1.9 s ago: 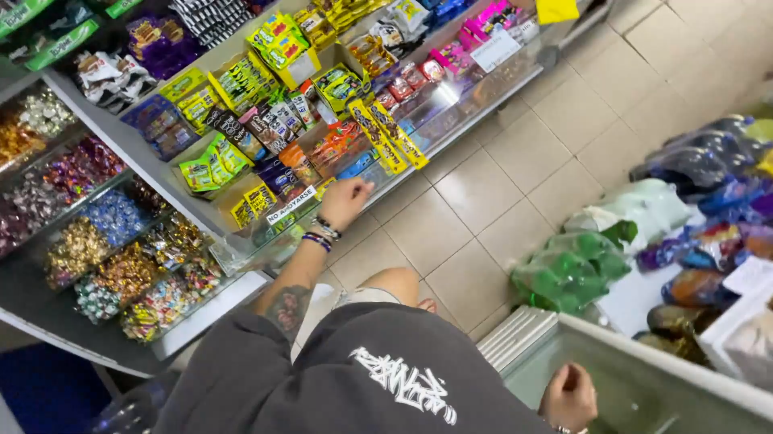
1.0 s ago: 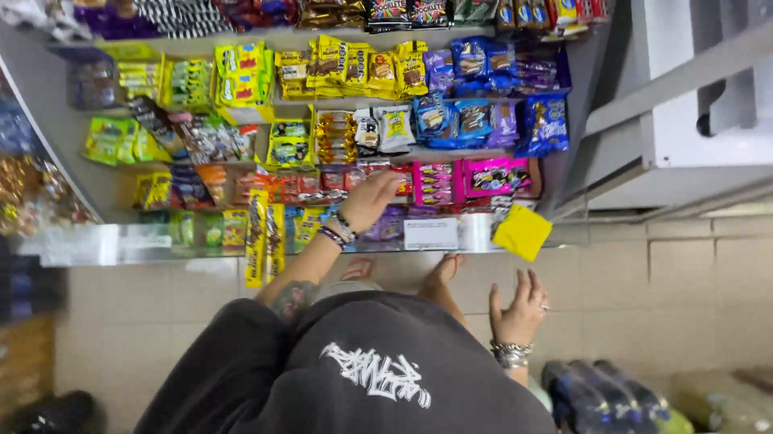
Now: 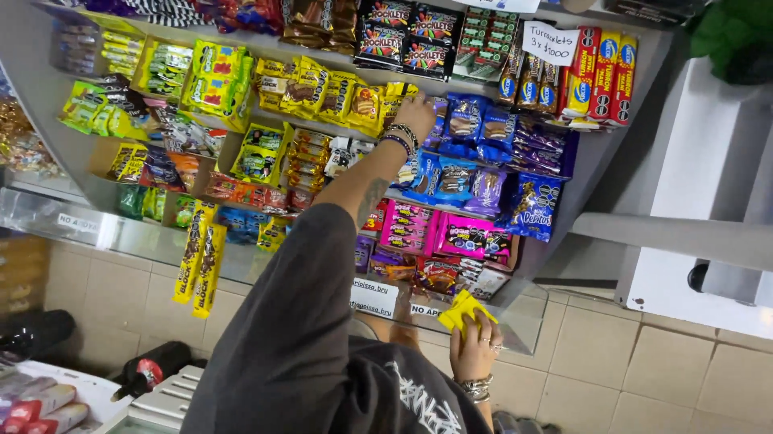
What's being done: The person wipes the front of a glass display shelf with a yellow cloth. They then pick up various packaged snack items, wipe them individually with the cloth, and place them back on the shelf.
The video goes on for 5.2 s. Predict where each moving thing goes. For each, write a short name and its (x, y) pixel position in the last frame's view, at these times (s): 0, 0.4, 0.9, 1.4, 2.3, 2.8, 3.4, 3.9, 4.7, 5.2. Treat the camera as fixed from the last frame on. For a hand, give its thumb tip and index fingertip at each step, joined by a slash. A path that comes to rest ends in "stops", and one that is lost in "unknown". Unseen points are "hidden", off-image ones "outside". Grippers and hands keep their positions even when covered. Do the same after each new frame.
yellow cloth: (465, 312) (459, 312) (457, 334) (512, 322) (498, 387) (451, 404) outside (506, 375) (430, 412) (434, 419)
purple Milka snack packet: (435, 115) (436, 126) (438, 208) (440, 353) (428, 385) (403, 413) (430, 354) (407, 405) (403, 387) (404, 387)
left hand: (422, 118)/(423, 117) (428, 110)/(428, 108) (426, 268)/(438, 262) (405, 338)/(415, 351) (395, 425)/(416, 371) outside/(425, 367) (398, 382)/(434, 356) (386, 377)/(433, 391) outside/(364, 342) (337, 385)/(339, 386)
right hand: (456, 327)/(467, 314) (454, 329)/(465, 315) (442, 353)/(479, 326) (515, 323)/(514, 310) (510, 387)/(492, 368) (463, 398)/(450, 390) outside/(393, 394) (510, 370)/(557, 360) (452, 368)/(442, 377) (460, 381)/(450, 396)

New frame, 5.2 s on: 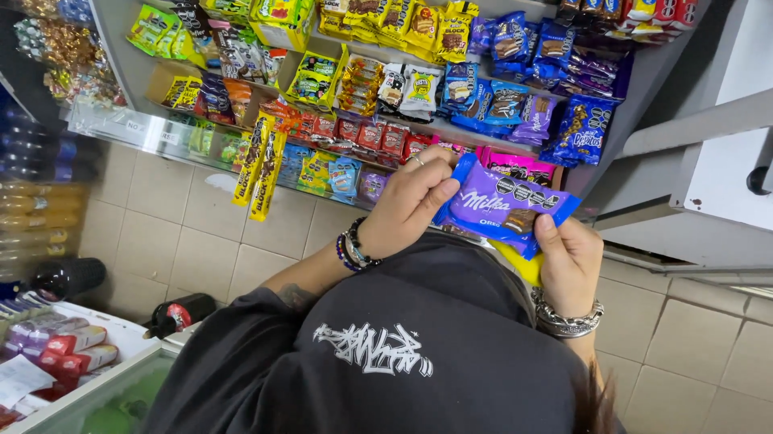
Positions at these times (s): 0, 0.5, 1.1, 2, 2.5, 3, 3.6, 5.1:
yellow cloth: (519, 260) (530, 252) (544, 229) (584, 257) (583, 270) (577, 264) (546, 250) (539, 288)
purple Milka snack packet: (505, 205) (504, 218) (471, 228) (518, 254) (519, 249) (517, 245) (352, 179) (308, 175)
left hand: (452, 181)/(445, 198) (454, 194)/(454, 190) (427, 180)/(442, 189) (482, 259)/(486, 249) (487, 244)/(482, 251) (482, 230)/(483, 245) (361, 190)/(342, 182) (497, 63)/(500, 65)
right hand: (549, 219)/(533, 245) (525, 232)/(533, 226) (521, 251)/(508, 227) (636, 271)/(572, 256) (570, 239)/(565, 251) (569, 228)/(557, 245) (550, 223)/(541, 226) (549, 271)/(540, 272)

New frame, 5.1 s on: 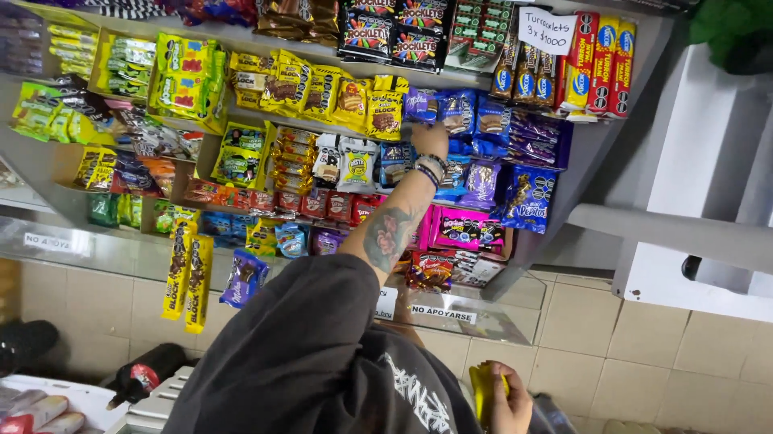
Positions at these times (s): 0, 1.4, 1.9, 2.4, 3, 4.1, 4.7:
yellow cloth: (486, 388) (483, 382) (499, 383) (420, 386) (418, 379) (476, 312) (354, 408)
purple Milka snack packet: (420, 104) (425, 91) (459, 204) (418, 328) (372, 376) (373, 340) (379, 348)
purple Milka snack packet: hidden (429, 96) (463, 209) (413, 323) (364, 358) (417, 344) (417, 344)
left hand: (433, 126)/(437, 127) (403, 85)/(426, 100) (452, 228)/(454, 176) (416, 371)/(400, 312) (377, 413)/(348, 339) (356, 360)/(335, 307) (347, 350)/(377, 328)
right hand: (494, 369)/(487, 367) (492, 363)/(485, 359) (510, 373)/(508, 361) (408, 396)/(407, 380) (402, 380)/(414, 337) (462, 310)/(480, 302) (348, 416)/(361, 411)

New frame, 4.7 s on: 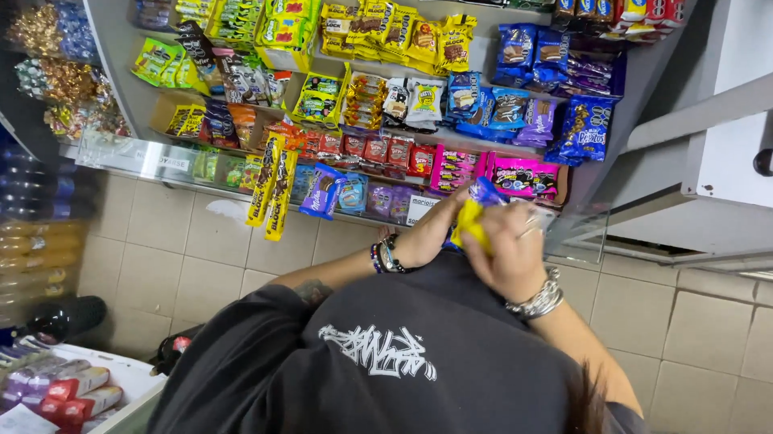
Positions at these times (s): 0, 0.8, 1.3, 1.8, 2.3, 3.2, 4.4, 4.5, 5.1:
yellow cloth: (471, 224) (556, 211) (496, 229) (512, 206) (499, 256) (516, 259) (503, 254) (501, 252) (468, 287)
purple Milka snack packet: (481, 199) (477, 212) (463, 204) (457, 221) (422, 201) (464, 220) (361, 193) (356, 191) (330, 187)
purple Milka snack packet: (506, 221) (506, 221) (506, 221) (506, 221) (506, 221) (506, 221) (507, 221) (504, 221) (492, 242)
left hand: (453, 197)/(479, 181) (451, 189)/(481, 189) (457, 189)/(458, 158) (441, 202)/(449, 189) (401, 191)/(402, 169) (455, 253)/(439, 201) (383, 198)/(366, 170) (377, 198)/(359, 167) (364, 190)/(357, 165)
right hand: (464, 235)/(479, 224) (567, 184)/(576, 191) (488, 228)/(509, 191) (497, 197)/(511, 188) (477, 241)/(473, 235) (512, 235)/(509, 231) (488, 223)/(525, 213) (487, 222)/(521, 218) (513, 260)/(484, 187)

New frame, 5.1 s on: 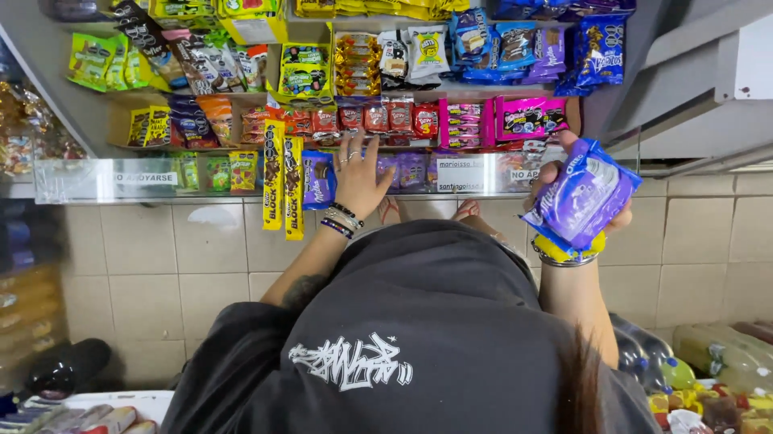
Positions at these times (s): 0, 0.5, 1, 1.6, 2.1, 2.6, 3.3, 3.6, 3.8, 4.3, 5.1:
yellow cloth: (568, 248) (556, 260) (500, 188) (414, 182) (468, 177) (540, 168) (615, 174) (627, 171) (630, 169) (623, 165) (567, 215)
purple Milka snack packet: (583, 195) (554, 206) (477, 169) (390, 169) (398, 170) stops
blue cookie snack packet: outside outside outside outside outside outside outside outside outside outside (561, 166)
blue cookie snack packet: hidden hidden hidden hidden hidden hidden hidden hidden hidden outside (555, 179)
left hand: (393, 166)/(378, 140) (492, 238)/(482, 231) (365, 137)/(382, 134) (357, 181)/(353, 177) (455, 164)/(447, 172) (517, 151)/(526, 140) outside outside outside outside (576, 174)/(547, 168)
right hand: (623, 211)/(561, 136) (599, 222)/(547, 142) (466, 159)/(487, 133) (376, 170)/(407, 153) (466, 166)/(465, 126) (539, 172)/(537, 156) (623, 170)/(618, 164) (636, 164)/(625, 162) (638, 163)/(626, 161) (631, 160)/(619, 154) (561, 214)/(562, 176)

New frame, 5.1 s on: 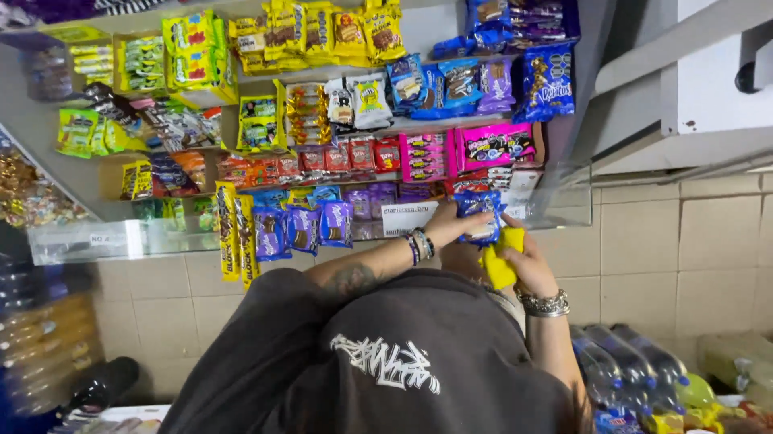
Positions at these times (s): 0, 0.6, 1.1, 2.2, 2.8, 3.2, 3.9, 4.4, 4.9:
yellow cloth: (504, 257) (561, 253) (579, 292) (579, 313) (530, 339) (508, 327) (483, 327) (520, 313) (509, 302)
blue cookie snack packet: (479, 217) (486, 222) (545, 281) (572, 334) (518, 353) (507, 342) (467, 292) (491, 281) (485, 288)
left hand: (499, 222)/(483, 209) (488, 216)/(456, 194) (515, 230)/(542, 211) (554, 296)/(587, 253) (484, 314)/(529, 262) (476, 299)/(524, 257) (424, 221)/(475, 212) (476, 239)/(450, 191) (484, 255)/(498, 260)
right hand: (496, 257)/(501, 215) (543, 249)/(549, 223) (551, 299)/(575, 263) (557, 302)/(576, 296) (527, 329)/(522, 299) (501, 317)/(502, 298) (462, 339)/(453, 326) (496, 303)/(504, 289) (491, 283)/(512, 271)

